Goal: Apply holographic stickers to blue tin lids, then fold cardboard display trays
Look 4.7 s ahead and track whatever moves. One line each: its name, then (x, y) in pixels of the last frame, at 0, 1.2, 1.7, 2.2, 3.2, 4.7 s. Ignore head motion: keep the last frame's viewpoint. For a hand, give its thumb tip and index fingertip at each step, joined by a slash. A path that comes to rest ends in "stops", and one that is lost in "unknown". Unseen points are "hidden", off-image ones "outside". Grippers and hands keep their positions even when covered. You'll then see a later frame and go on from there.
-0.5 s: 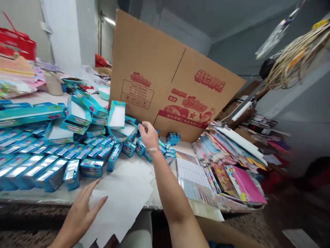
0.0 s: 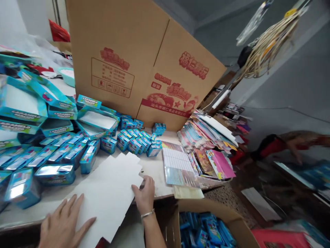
white and teal cardboard tray blank: (106, 198) (119, 191) (122, 193) (117, 201) (99, 211) (109, 200)
left hand: (90, 213)/(83, 195) (105, 171)/(108, 161) (119, 159)/(118, 155) (117, 159)/(122, 156) (111, 185)/(122, 177) unknown
right hand: (136, 186)/(141, 179) (142, 168)/(141, 158) (140, 161)/(137, 159) (127, 166)/(125, 165) (129, 179)/(130, 178) (127, 182)/(129, 179)

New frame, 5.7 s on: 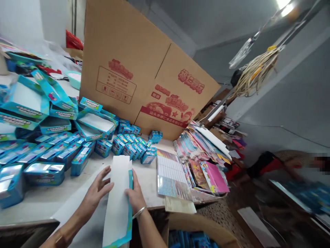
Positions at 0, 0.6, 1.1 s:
white and teal cardboard tray blank: (119, 201) (107, 216) (94, 220)
left hand: (109, 181)/(106, 166) (110, 173)/(108, 166) (113, 175)/(115, 171)
right hand: (129, 192)/(134, 169) (129, 173)/(122, 174) (116, 182)/(115, 179)

